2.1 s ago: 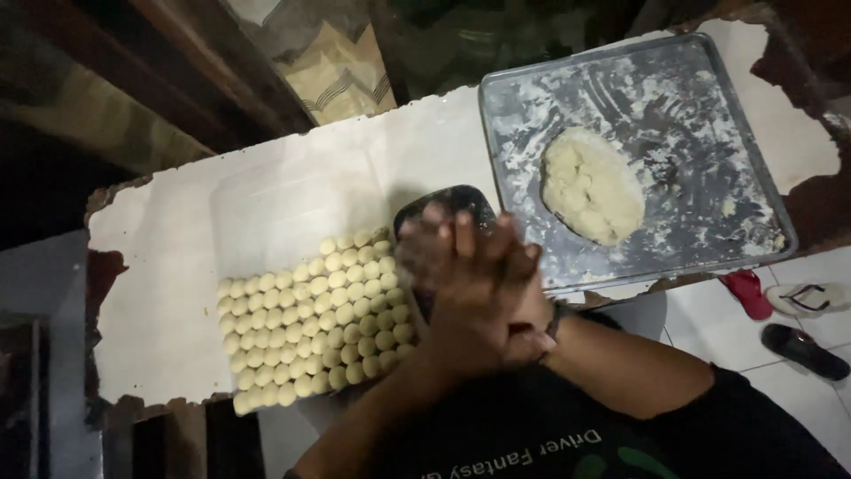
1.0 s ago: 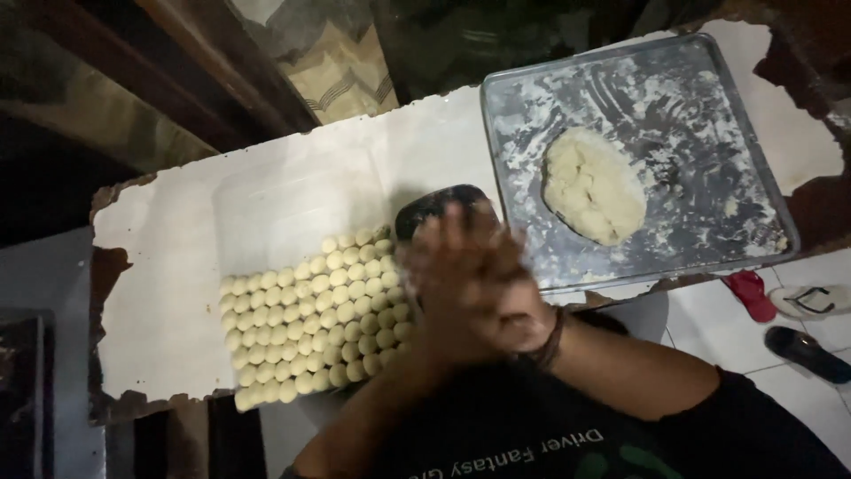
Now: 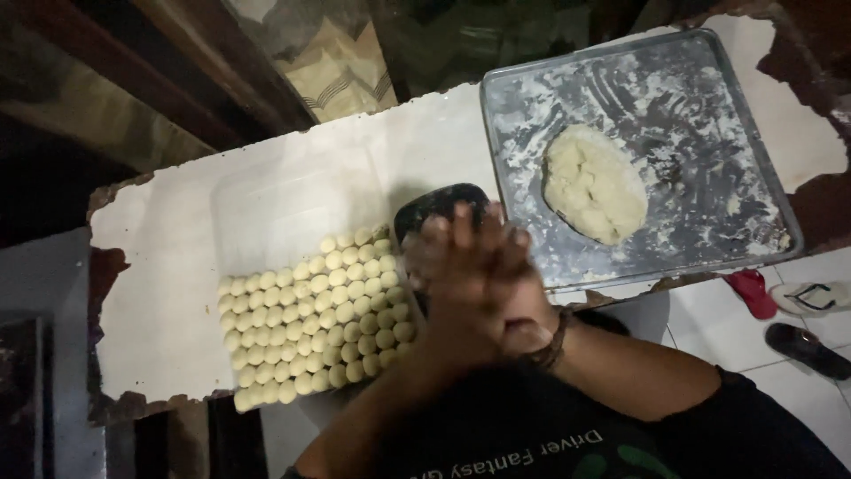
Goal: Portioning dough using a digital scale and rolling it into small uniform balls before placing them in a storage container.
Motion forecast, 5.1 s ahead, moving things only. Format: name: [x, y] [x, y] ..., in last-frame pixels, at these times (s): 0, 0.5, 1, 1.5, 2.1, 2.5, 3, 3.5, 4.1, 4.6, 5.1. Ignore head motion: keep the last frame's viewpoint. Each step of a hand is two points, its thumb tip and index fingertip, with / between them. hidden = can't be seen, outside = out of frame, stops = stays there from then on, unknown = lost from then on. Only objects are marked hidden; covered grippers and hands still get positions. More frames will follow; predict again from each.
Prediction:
small round dough ball: hidden hidden hidden hidden hidden hidden hidden [460, 256] [458, 259] [368, 249] [282, 248]
left hand: [548, 336]/[521, 230] [497, 303]/[472, 205] [518, 316]/[499, 234] [513, 302]/[476, 211] [520, 317]/[493, 221] [494, 289]/[472, 212] [472, 280]/[423, 190] [465, 268]/[451, 234] [473, 268]/[456, 241] [374, 243]/[368, 235] [284, 248]/[282, 238]
right hand: [488, 254]/[468, 261] [492, 248]/[469, 268] [484, 256]/[468, 265] [498, 242]/[458, 281] [487, 248]/[449, 270] [495, 233]/[471, 252] [462, 272]/[444, 286] [461, 244]/[466, 250] [463, 247]/[466, 246] [477, 244]/[472, 245] [527, 221]/[528, 222]

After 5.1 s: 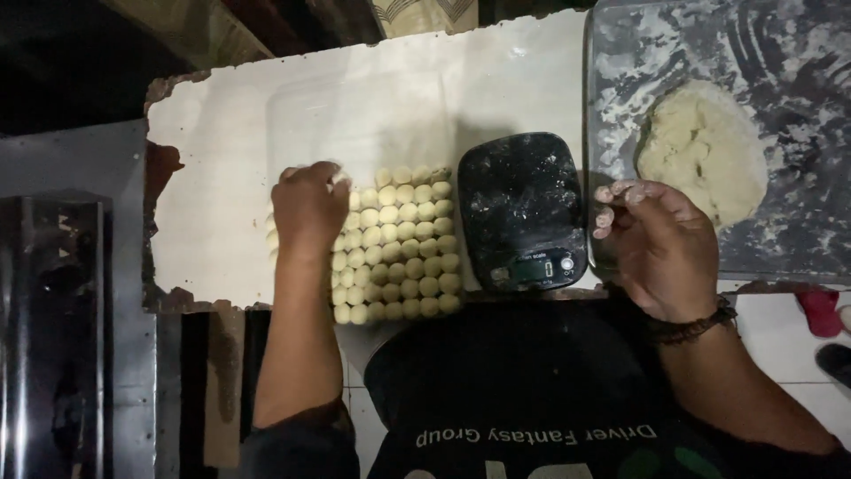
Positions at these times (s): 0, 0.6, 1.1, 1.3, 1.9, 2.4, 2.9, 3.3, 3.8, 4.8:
small round dough ball: [340, 178] [356, 178] [369, 178] stops
small irregular dough piece: hidden hidden hidden hidden hidden hidden [730, 215] [771, 218] [741, 229] [685, 240]
left hand: [342, 179]/[340, 167] [363, 182]/[361, 181] [495, 211]/[495, 197] [531, 258]/[537, 236] [546, 287]/[554, 256] [608, 276]/[600, 271] [650, 263]/[621, 266] [661, 245]/[620, 254] [652, 247]/[623, 264] [640, 271]/[623, 260]
right hand: [629, 194]/[629, 196] [760, 167]/[766, 164] [769, 189]/[776, 174] [733, 216]/[747, 204] [727, 225]/[742, 207] [704, 220]/[720, 204] [718, 229]/[740, 214] [786, 239]/[794, 201] [733, 246]/[744, 225] [689, 250]/[700, 249]

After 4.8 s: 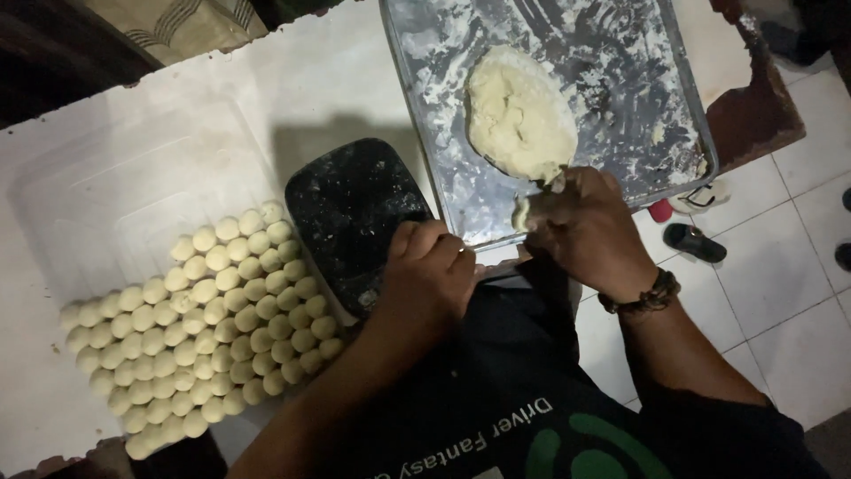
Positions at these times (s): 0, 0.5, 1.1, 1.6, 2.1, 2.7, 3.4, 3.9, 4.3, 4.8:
small irregular dough piece: [521, 213] [484, 232] [547, 211] [576, 195] [603, 181] [613, 174] [581, 190] [537, 198] [494, 207] [342, 228]
left hand: [487, 264]/[469, 258] [485, 271]/[470, 272] [486, 259]/[474, 267] [492, 260]/[485, 264] [497, 272]/[482, 258] [496, 273]/[486, 251] [497, 273]/[486, 251] [491, 283]/[480, 263] [431, 290]/[418, 275] [346, 294]/[325, 277]
right hand: [526, 222]/[536, 217] [485, 248]/[492, 224] [552, 228]/[554, 220] [502, 242]/[504, 231] [610, 179]/[622, 183] [604, 194]/[622, 174] [598, 197]/[600, 187] [583, 197]/[584, 186] [503, 207]/[497, 194] [359, 223]/[349, 220]

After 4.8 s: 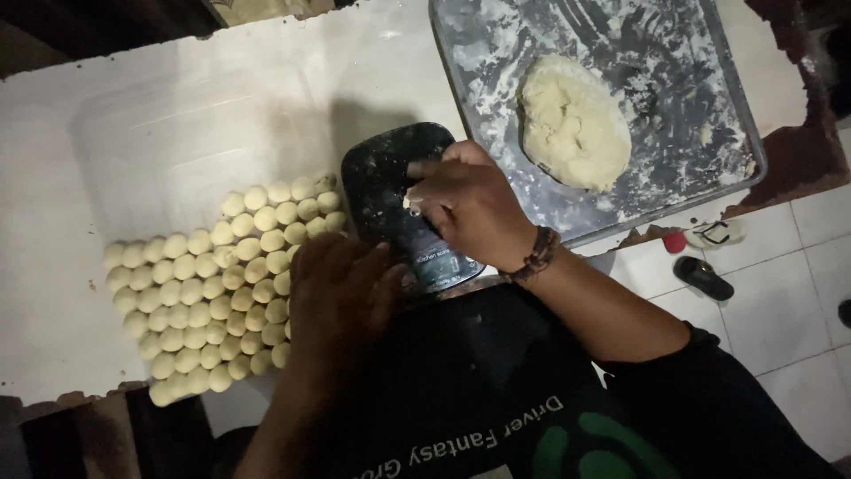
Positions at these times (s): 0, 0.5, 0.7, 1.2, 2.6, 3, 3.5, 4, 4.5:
left hand: [404, 266]/[386, 247] [405, 264]/[387, 247] [407, 265]/[389, 248] [405, 268]/[392, 255] [426, 217]/[415, 226] [412, 209]/[404, 214] [405, 227]/[403, 201] [402, 229]/[398, 214] [398, 236]/[393, 221]
right hand: [422, 200]/[414, 195] [525, 169]/[527, 167] [546, 164]/[538, 158] [478, 190]/[478, 180] [426, 215]/[429, 213] [571, 135]/[577, 129] [594, 141]/[592, 131] [604, 163]/[595, 146] [597, 184]/[594, 169]

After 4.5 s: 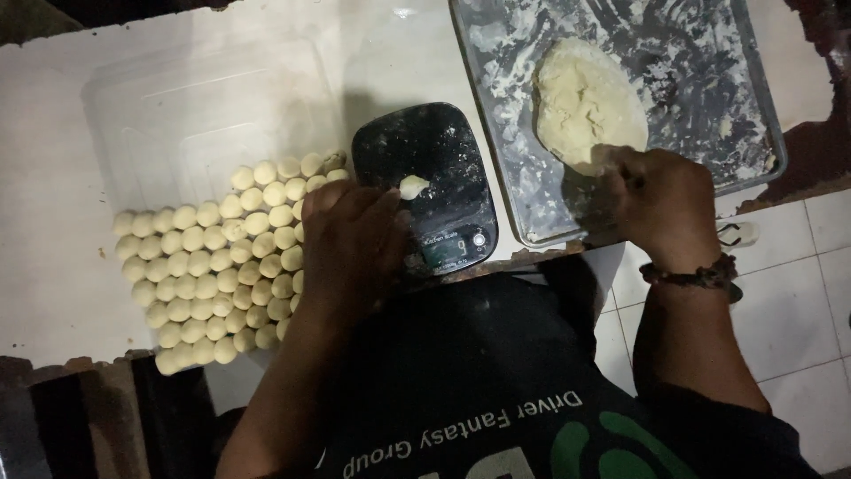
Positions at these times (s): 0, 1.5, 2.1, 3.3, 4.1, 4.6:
left hand: [406, 214]/[401, 199] [404, 224]/[394, 209] [405, 225]/[392, 206] [403, 211]/[413, 166] [405, 215]/[404, 184] [400, 213]/[403, 192]
right hand: [609, 171]/[607, 156] [415, 193]/[409, 195] [432, 191]/[414, 189] [465, 214]/[435, 190] [521, 157]/[527, 150] [644, 128]/[642, 115]

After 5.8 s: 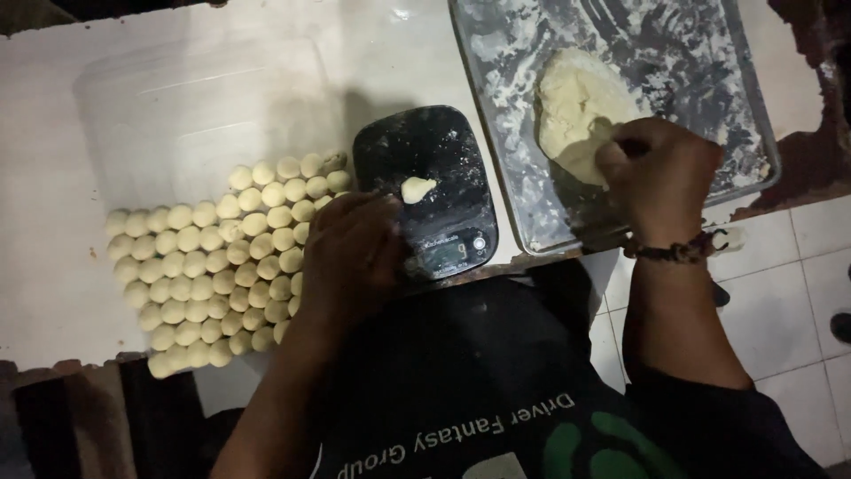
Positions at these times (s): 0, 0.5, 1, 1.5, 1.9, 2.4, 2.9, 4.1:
small irregular dough piece: [416, 189] [416, 189] [412, 195] [418, 191] [418, 191] [418, 191] [417, 198] [432, 227]
left hand: [403, 224]/[402, 206] [402, 224]/[403, 203] [401, 219]/[407, 174] [394, 215]/[402, 174] [401, 218]/[406, 192] [399, 228]/[398, 201] [407, 227]/[402, 191] [415, 196]/[417, 134]
right hand: [605, 148]/[609, 132] [447, 185]/[438, 188] [424, 188]/[422, 193] [515, 149]/[519, 140] [508, 156]/[498, 162] [440, 184]/[428, 182] [423, 212]/[426, 207] [427, 238]/[423, 219]

